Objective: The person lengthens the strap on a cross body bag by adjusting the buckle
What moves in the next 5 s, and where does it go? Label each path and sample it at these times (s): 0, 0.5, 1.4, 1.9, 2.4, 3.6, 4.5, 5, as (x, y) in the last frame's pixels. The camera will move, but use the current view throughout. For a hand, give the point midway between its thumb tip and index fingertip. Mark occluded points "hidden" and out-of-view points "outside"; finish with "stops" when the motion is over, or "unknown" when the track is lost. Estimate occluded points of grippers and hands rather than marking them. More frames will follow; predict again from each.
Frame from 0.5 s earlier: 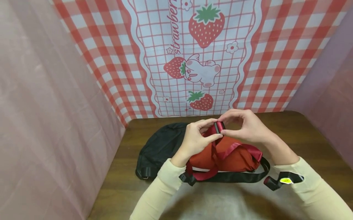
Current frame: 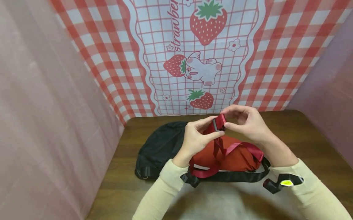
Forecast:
left hand: (224, 125) (219, 125) (223, 126) (217, 121) (218, 121) (216, 123) (219, 127) (219, 127)
right hand: (225, 120) (218, 120) (223, 116) (216, 129) (218, 132) (222, 130) (224, 122) (222, 116)

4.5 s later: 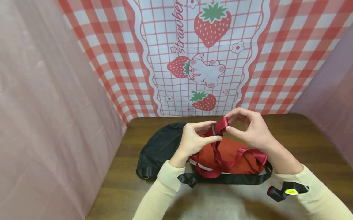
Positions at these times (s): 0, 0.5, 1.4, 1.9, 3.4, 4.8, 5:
left hand: (222, 129) (221, 128) (218, 122) (217, 121) (221, 123) stops
right hand: (227, 123) (225, 118) (218, 131) (218, 134) (222, 122) (223, 115) (224, 111)

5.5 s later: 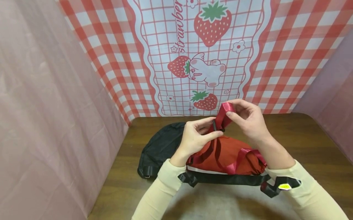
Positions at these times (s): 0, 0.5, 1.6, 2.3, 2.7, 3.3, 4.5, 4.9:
left hand: (222, 125) (217, 118) (215, 116) (214, 114) (214, 114) (214, 116) (216, 124) (216, 124)
right hand: (227, 109) (216, 131) (218, 129) (219, 130) (216, 130) (215, 133) (221, 115) (219, 112)

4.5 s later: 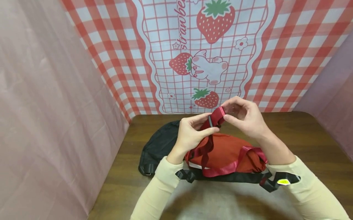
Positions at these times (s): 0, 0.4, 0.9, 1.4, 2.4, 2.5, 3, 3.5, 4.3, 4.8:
left hand: (218, 122) (219, 122) (220, 122) (214, 116) (215, 115) (215, 115) (218, 118) (216, 116) (219, 123) (217, 121)
right hand: (223, 113) (222, 110) (225, 106) (215, 125) (217, 124) (218, 125) (219, 126) (217, 130) (220, 124) (219, 115)

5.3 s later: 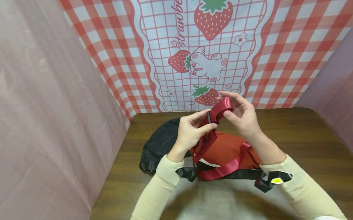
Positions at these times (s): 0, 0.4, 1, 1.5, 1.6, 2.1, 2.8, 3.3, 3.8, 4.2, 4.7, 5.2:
left hand: (216, 117) (214, 115) (213, 114) (210, 112) (212, 113) (210, 112) (219, 117) (217, 120) (213, 118) (214, 118) (214, 118) (211, 114)
right hand: (223, 103) (214, 126) (213, 126) (211, 130) (211, 130) (215, 131) (222, 117) (216, 120) (214, 115) (212, 117) (215, 108) (214, 119)

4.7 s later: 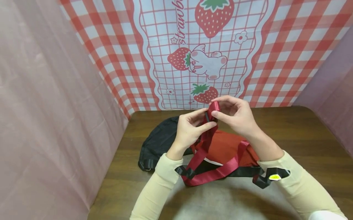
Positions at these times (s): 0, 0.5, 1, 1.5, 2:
right hand: (215, 107) (214, 117) (215, 123) (216, 123) (216, 132)

